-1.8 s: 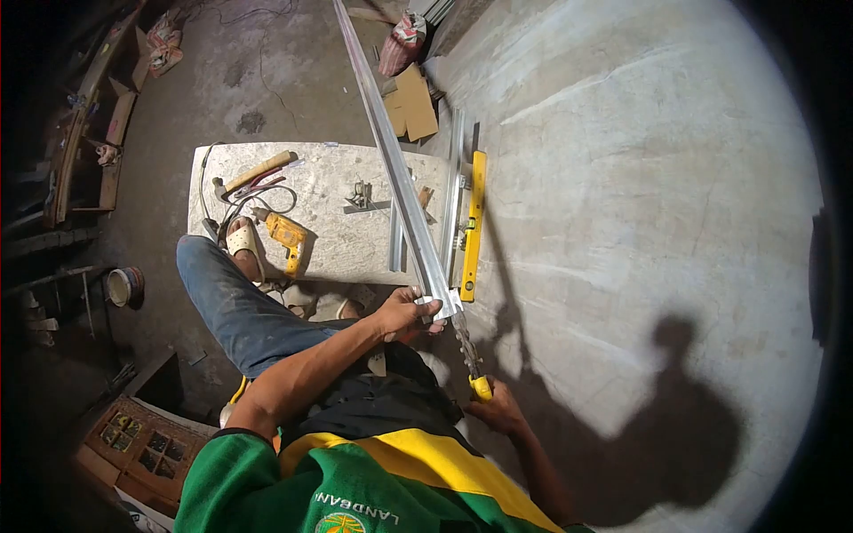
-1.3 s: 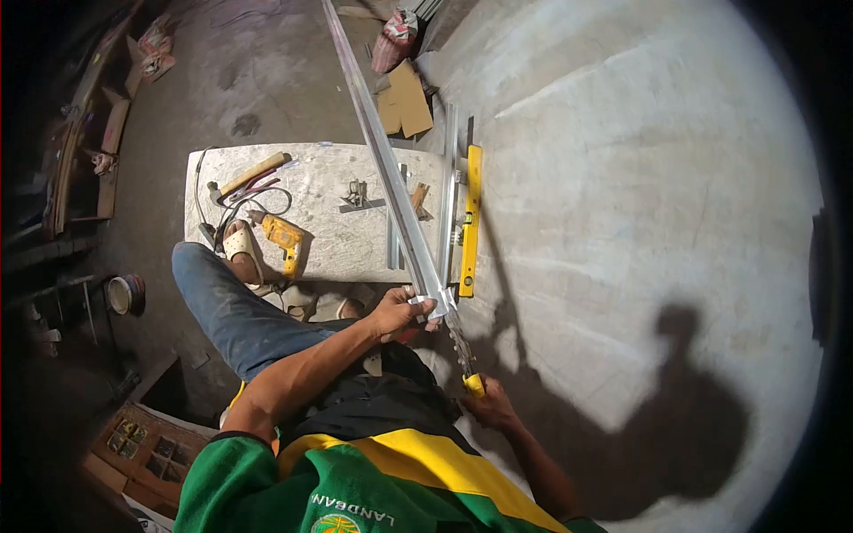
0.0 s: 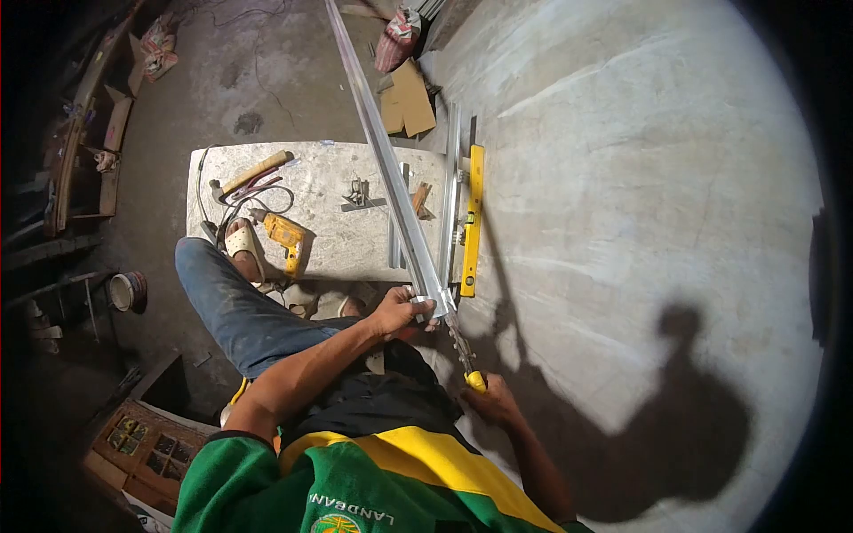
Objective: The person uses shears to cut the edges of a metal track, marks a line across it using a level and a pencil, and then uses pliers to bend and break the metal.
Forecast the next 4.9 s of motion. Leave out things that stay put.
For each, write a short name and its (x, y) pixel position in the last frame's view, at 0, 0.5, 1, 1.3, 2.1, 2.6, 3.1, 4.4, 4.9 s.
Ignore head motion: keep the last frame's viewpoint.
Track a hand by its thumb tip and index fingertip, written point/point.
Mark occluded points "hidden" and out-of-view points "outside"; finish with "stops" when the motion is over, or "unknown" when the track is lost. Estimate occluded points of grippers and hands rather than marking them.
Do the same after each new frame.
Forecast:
right hand: (463, 386)/(475, 384) (458, 384)/(469, 383) (455, 388)/(465, 384) (454, 390)/(460, 384) (457, 388)/(467, 383) (453, 384)/(464, 380) (450, 384)/(460, 387) (451, 381)/(459, 376) (453, 381)/(461, 376)

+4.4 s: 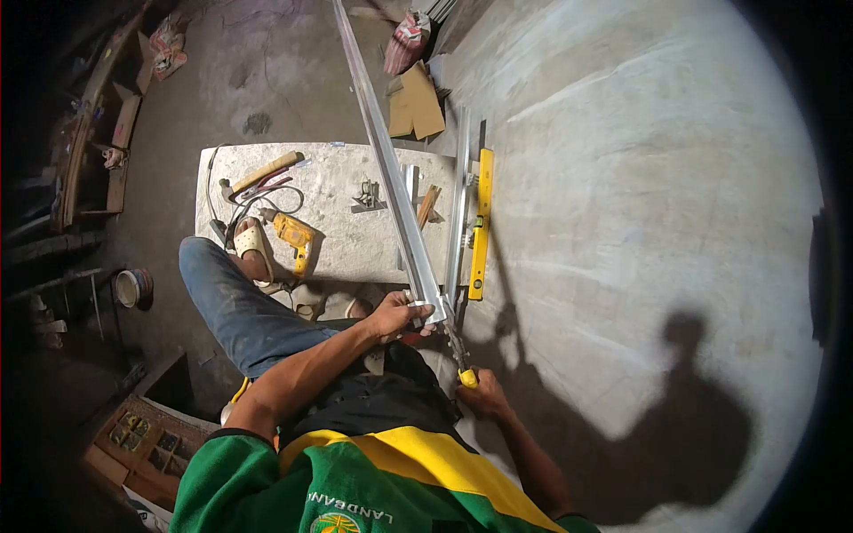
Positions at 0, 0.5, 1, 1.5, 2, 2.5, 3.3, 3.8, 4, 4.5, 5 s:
long silver metal track: (385, 157) (386, 163) (384, 161) (383, 161) (386, 164) (374, 160) (410, 157) (408, 156) (404, 153) stops
yellow-handled metal shears: (462, 364) (465, 362) (463, 360) (461, 358) (458, 361) (474, 352) (470, 380) (469, 379) (470, 376) stops
left hand: (432, 306)/(435, 307) (429, 307)/(432, 307) (429, 307)/(432, 307) (429, 307)/(432, 308) (431, 305)/(434, 306) (401, 283)/(409, 291) (441, 255)/(444, 254) (442, 259)/(443, 258) (443, 259)/(443, 255) stops
right hand: (459, 383)/(467, 378) (461, 382)/(469, 378) (459, 383)/(468, 374) (460, 379)/(466, 368) (449, 378)/(457, 374) (464, 373)/(474, 364) (460, 412)/(470, 392) (461, 407)/(475, 385) (463, 403)/(474, 383) stops

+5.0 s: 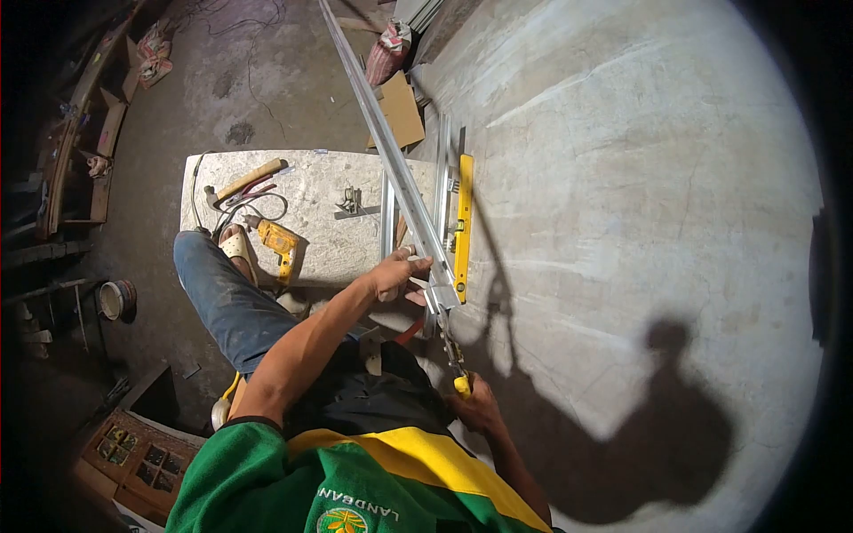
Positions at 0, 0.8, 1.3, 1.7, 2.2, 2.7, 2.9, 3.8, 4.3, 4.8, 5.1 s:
left hand: (433, 257)/(427, 249) (436, 257)/(432, 251) (434, 259)/(433, 255) (430, 260)/(425, 264) stops

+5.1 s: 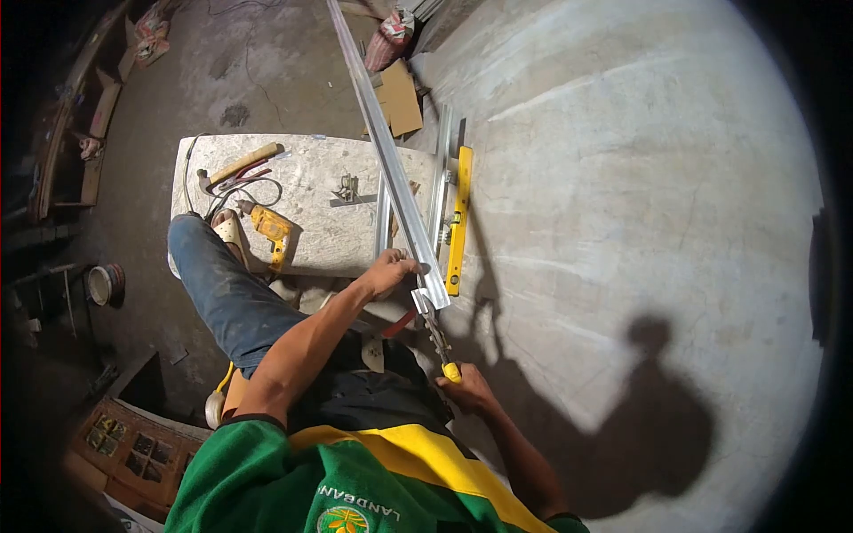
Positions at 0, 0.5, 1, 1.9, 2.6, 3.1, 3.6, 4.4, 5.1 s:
long silver metal track: (385, 147) (385, 148) (385, 148) (384, 146) (386, 141) (365, 90) (356, 88) (331, 91) (312, 87)
yellow-handled metal shears: (444, 354) (443, 353) (441, 352) (439, 350) (440, 344) (433, 335) (438, 251) (381, 224) (340, 233)
left hand: (419, 263)/(423, 265) (417, 262)/(421, 265) (419, 264)/(424, 265) (417, 264)/(420, 268) (424, 260)/(428, 264) (412, 258)/(411, 263) (375, 244)/(383, 250) (324, 256)/(323, 258) (289, 268)/(293, 270)
right hand: (438, 377)/(451, 377) (437, 377)/(449, 375) (435, 375)/(447, 379) (433, 368)/(446, 372) (436, 370)/(449, 369) (454, 335)/(459, 334) (427, 263)/(420, 266) (376, 243)/(360, 241) (346, 258)/(328, 257)

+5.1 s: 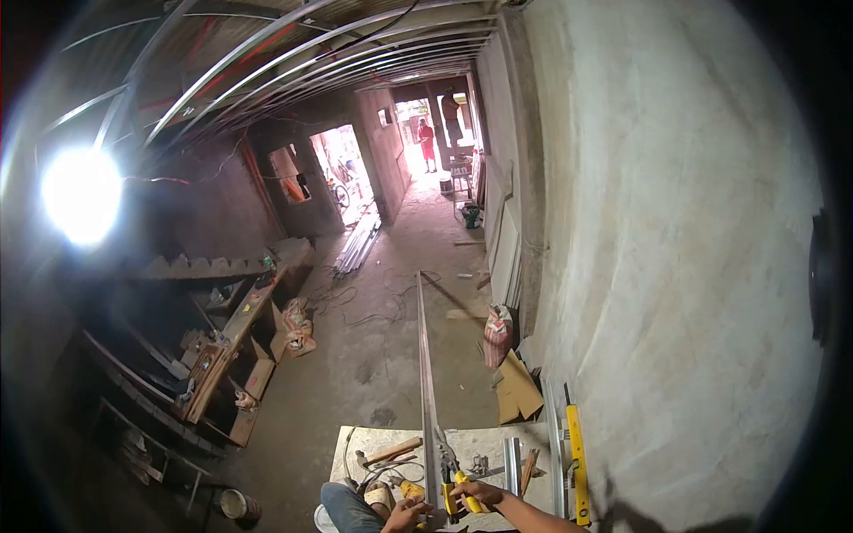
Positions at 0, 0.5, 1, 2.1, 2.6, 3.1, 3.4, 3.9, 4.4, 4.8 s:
long silver metal track: (428, 397) (424, 400) (419, 401) (438, 395) (441, 395) (444, 399) (434, 405) (405, 416) (386, 417) (366, 416)
yellow-handled metal shears: (453, 476) (443, 480) (441, 489) (471, 485) (475, 485) (488, 487) (483, 487) (437, 490) (403, 494) (385, 493)
left hand: (423, 502)/(426, 506) (409, 516)/(417, 518) (400, 523)/(405, 526) (435, 520)/(434, 511) (436, 520)/(437, 521) (346, 458)/(342, 451) (380, 507)/(371, 496) outside outside (319, 482)/(347, 491)
right hand: (457, 488)/(446, 491) (436, 482)/(431, 495) (438, 484)/(428, 490) (469, 480)/(461, 485) (477, 478)/(470, 483) (488, 478)/(478, 486) (482, 480)/(476, 487) (439, 484)/(424, 490) (396, 494)/(385, 497) (383, 491)/(366, 496)

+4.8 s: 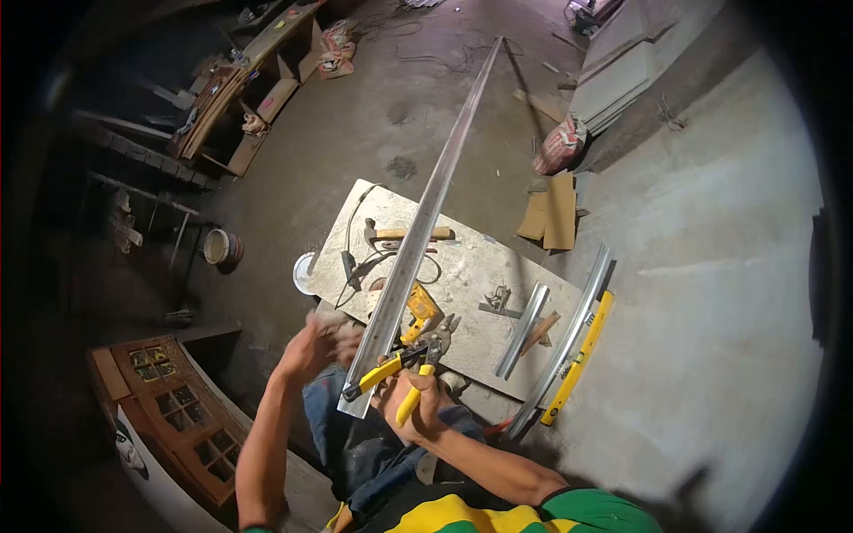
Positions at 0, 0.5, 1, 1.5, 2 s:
long silver metal track: (424, 220) (344, 153) (370, 143) (379, 163) (372, 203)
yellow-handled metal shears: (411, 362) (407, 303) (520, 291) (491, 274) (485, 264)
left hand: (313, 311)/(349, 324) (296, 195)/(324, 224) (296, 259)/(290, 266) (306, 271)/(292, 272) (312, 298)/(301, 287)
right hand: (412, 372)/(380, 358) (394, 311)/(381, 315) (508, 292)/(538, 301) (490, 281)/(507, 258) (493, 270)/(500, 238)

